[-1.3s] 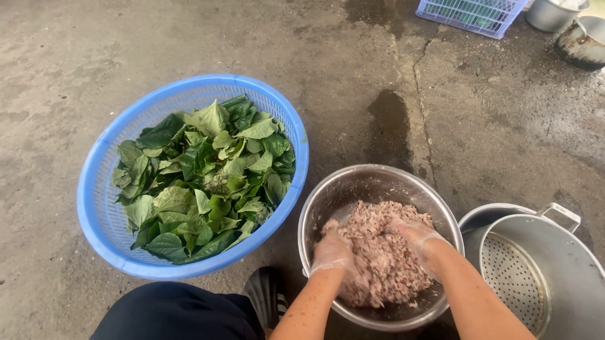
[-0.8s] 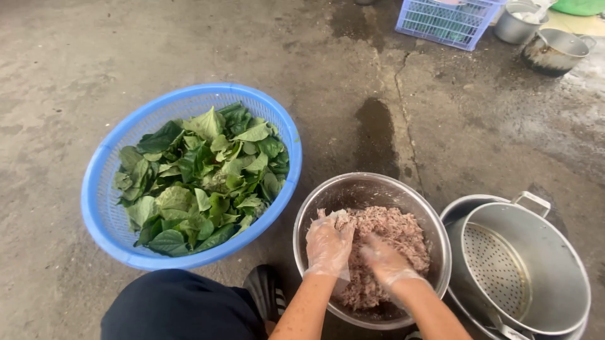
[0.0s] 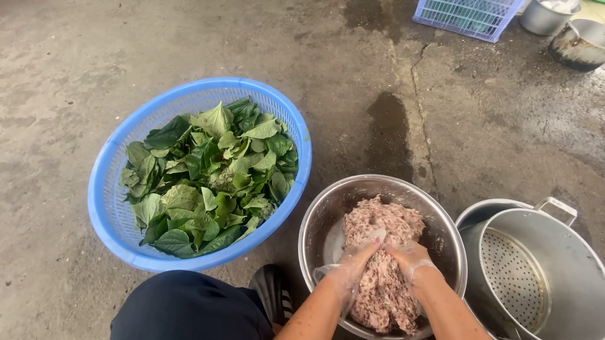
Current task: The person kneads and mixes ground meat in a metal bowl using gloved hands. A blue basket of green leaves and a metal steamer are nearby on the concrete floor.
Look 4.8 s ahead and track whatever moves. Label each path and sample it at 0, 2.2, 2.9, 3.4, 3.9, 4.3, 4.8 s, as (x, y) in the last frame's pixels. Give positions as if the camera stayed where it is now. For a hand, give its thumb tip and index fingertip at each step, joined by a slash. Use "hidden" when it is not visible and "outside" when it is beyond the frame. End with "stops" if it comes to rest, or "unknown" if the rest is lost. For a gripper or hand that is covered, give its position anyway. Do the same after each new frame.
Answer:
ground meat mixture: (382, 262) (358, 251) (367, 251) (362, 266) (366, 270) (365, 254) (364, 261)
left hand: (380, 238)/(361, 245) (370, 204)/(347, 231) (342, 238)/(329, 230) (328, 203)/(324, 235) (367, 222)/(366, 226) (380, 281)/(365, 246) (356, 269)/(341, 249)
right hand: (380, 246)/(396, 249) (401, 227)/(392, 218) (393, 235)/(387, 238) (358, 209)/(368, 221) (371, 236)/(369, 227) (384, 257)/(381, 267) (356, 221)/(355, 216)

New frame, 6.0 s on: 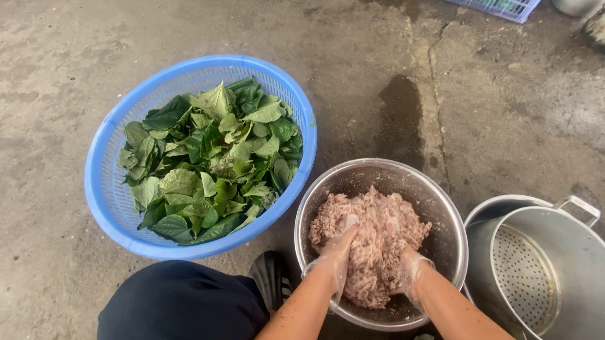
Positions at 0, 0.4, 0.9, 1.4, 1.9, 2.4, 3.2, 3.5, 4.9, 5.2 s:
ground meat mixture: (372, 244) (369, 238) (386, 212) (373, 240) (379, 237) (375, 245) (386, 245) (380, 252) (394, 245) (394, 260)
left hand: (358, 224)/(347, 239) (358, 214)/(351, 224) (377, 221)/(378, 189) (357, 235)/(353, 228) (366, 209)/(336, 198) (370, 215)/(334, 214) (386, 223)/(358, 229) (337, 185)/(329, 229) (370, 232)/(338, 223) (344, 204)/(340, 232)
right hand: (392, 224)/(401, 250) (399, 208)/(404, 211) (402, 202)/(395, 191) (391, 252)/(387, 224) (399, 247)/(391, 243) (384, 226)/(396, 228) (403, 231)/(415, 223) (402, 196)/(422, 214) (424, 211)/(430, 210) (404, 190)/(419, 210)

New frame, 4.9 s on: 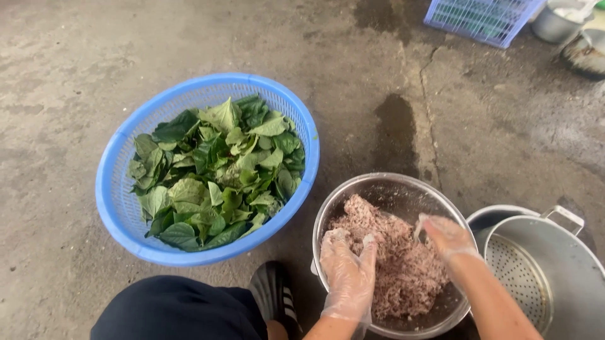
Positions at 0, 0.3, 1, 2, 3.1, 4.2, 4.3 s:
ground meat mixture: (392, 260) (392, 274) (400, 270) (391, 264) (388, 267) (382, 251) (386, 253)
left hand: (369, 246)/(336, 238) (343, 218)/(338, 246) (404, 222)/(387, 248) (366, 242)/(360, 250) (379, 238)/(370, 234) (346, 263)/(356, 234) (326, 287)/(349, 242)
right hand: (420, 225)/(427, 225) (401, 204)/(415, 225) (416, 244)/(410, 249) (417, 225)/(415, 226) (406, 241)/(418, 244) (411, 234)/(417, 224) (408, 231)/(413, 227)

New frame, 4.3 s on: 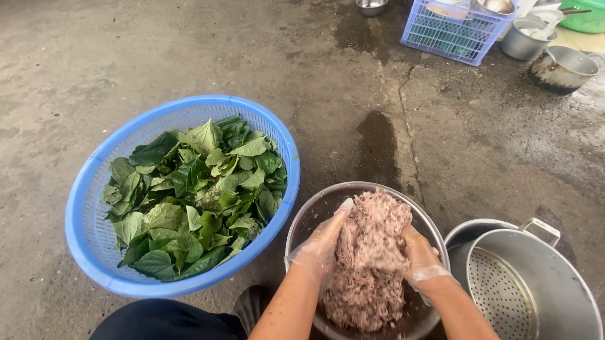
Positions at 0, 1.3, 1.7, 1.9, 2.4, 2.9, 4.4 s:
ground meat mixture: (371, 257) (368, 264) (358, 272) (359, 275) (360, 254) (348, 250) (367, 268)
left hand: (313, 292)/(335, 247) (345, 234)/(309, 243) (343, 229)/(318, 258) (324, 258)/(318, 249) (348, 244)/(329, 224) (358, 250)/(318, 247) (349, 281)/(355, 255)
right hand: (391, 234)/(396, 231) (398, 241)/(414, 259) (368, 255)/(380, 255) (371, 261)/(382, 252) (380, 261)/(383, 244) (385, 278)/(363, 267) (368, 253)/(368, 238)

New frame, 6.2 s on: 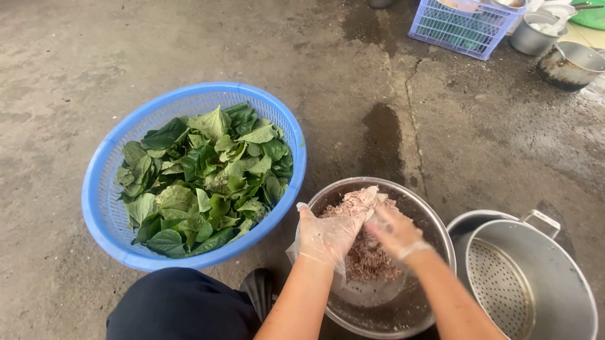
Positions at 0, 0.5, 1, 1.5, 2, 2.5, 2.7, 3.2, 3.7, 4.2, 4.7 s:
ground meat mixture: (367, 236) (377, 245) (363, 245) (367, 243) (364, 254) (367, 257) (368, 253) (367, 263) (371, 262) (366, 265) (357, 262)
left hand: (301, 200)/(360, 200) (320, 185)/(365, 204) (374, 257)/(364, 223) (382, 264)/(366, 281) (367, 229)/(325, 230) (379, 242)/(369, 241) (374, 226)/(364, 230) (346, 222)/(335, 239) (371, 238)/(355, 237) (337, 247)/(320, 229) (305, 302)/(321, 251)
right hand: (367, 220)/(370, 203) (394, 293)/(361, 250) (413, 252)/(391, 230) (376, 246)/(374, 235) (392, 226)/(397, 243) (379, 252)/(386, 253) (389, 227)/(402, 236) (382, 216)/(396, 233) (396, 246)/(394, 247) (398, 216)/(407, 230) (378, 212)/(383, 219)

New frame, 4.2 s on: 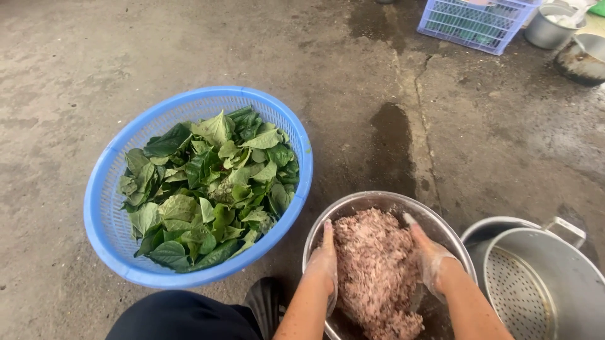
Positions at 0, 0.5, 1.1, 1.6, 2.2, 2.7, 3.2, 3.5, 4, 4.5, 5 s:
ground meat mixture: (374, 269) (366, 266) (385, 299) (378, 271) (391, 265) (378, 256) (386, 253) (386, 254) (380, 263) (385, 256) (375, 272)
left hand: (345, 250)/(327, 231) (313, 307)/(328, 254) (404, 283)/(380, 296) (373, 309)/(357, 262) (358, 238)/(350, 227) (359, 222)/(336, 224) (341, 198)/(332, 214) (352, 212)/(330, 232) (373, 224)/(355, 237) (404, 245)/(386, 226) (355, 215)/(336, 239)
right hand: (407, 219)/(417, 233) (387, 214)/(391, 221) (388, 299)/(394, 308) (387, 231)/(388, 235) (364, 256)/(365, 259) (398, 244)/(400, 241) (388, 278)/(367, 263) (421, 227)/(438, 241) (395, 241)/(398, 248) (410, 240)/(412, 241) (394, 229)/(407, 240)

